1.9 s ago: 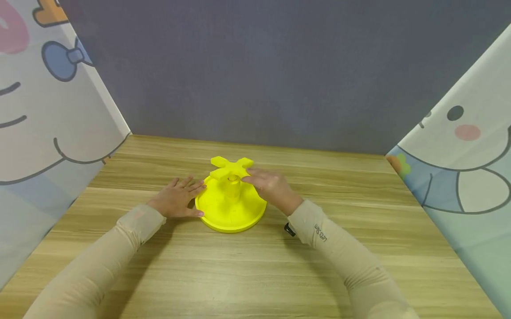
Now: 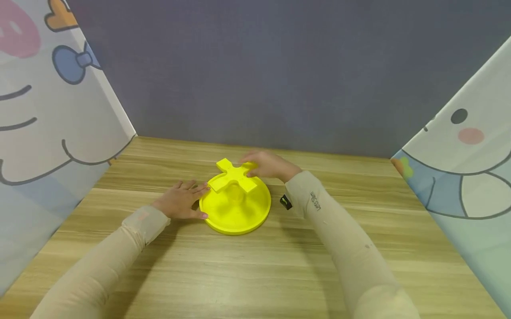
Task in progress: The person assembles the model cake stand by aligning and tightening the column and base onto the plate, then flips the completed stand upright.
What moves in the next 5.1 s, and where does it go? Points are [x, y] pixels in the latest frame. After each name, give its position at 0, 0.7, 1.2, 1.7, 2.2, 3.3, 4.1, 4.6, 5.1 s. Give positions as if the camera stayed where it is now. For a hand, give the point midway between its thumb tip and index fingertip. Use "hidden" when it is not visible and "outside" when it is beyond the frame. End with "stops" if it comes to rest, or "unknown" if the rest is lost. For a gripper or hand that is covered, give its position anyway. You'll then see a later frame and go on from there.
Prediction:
right hand: [241, 169] [239, 177] [242, 171] [241, 183] [243, 173] [245, 171] [242, 179] [239, 174] [242, 186]

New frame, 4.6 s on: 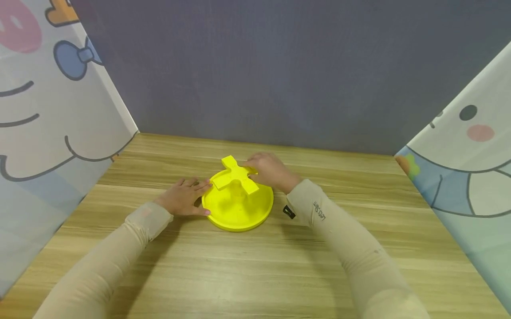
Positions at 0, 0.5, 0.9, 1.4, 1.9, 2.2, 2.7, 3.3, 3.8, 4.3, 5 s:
right hand: [242, 171] [245, 183] [246, 176] [247, 183] [246, 184] [245, 185] [245, 184] [244, 183] [269, 163] [272, 178] [268, 195]

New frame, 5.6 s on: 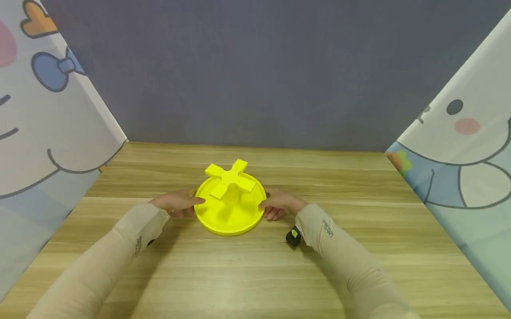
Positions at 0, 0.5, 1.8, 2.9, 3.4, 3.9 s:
yellow cross-shaped base: [229, 177] [229, 177] [233, 157] [250, 141] [247, 131] [240, 130]
round yellow plate with column: [230, 204] [231, 204] [234, 194] [243, 184] [240, 179] [236, 178]
left hand: [198, 199] [199, 202] [200, 197] [201, 182] [192, 174] [191, 176]
right hand: [257, 200] [256, 201] [264, 187] [278, 181] stops

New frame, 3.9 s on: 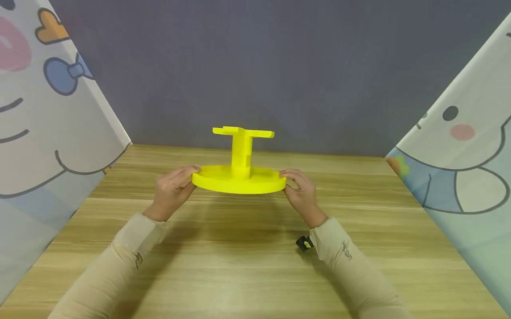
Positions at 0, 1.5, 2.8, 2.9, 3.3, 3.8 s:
yellow cross-shaped base: [243, 132] hidden [248, 217] stops
right hand: [280, 180] [279, 168] [277, 170] [277, 171] [276, 172] [275, 175]

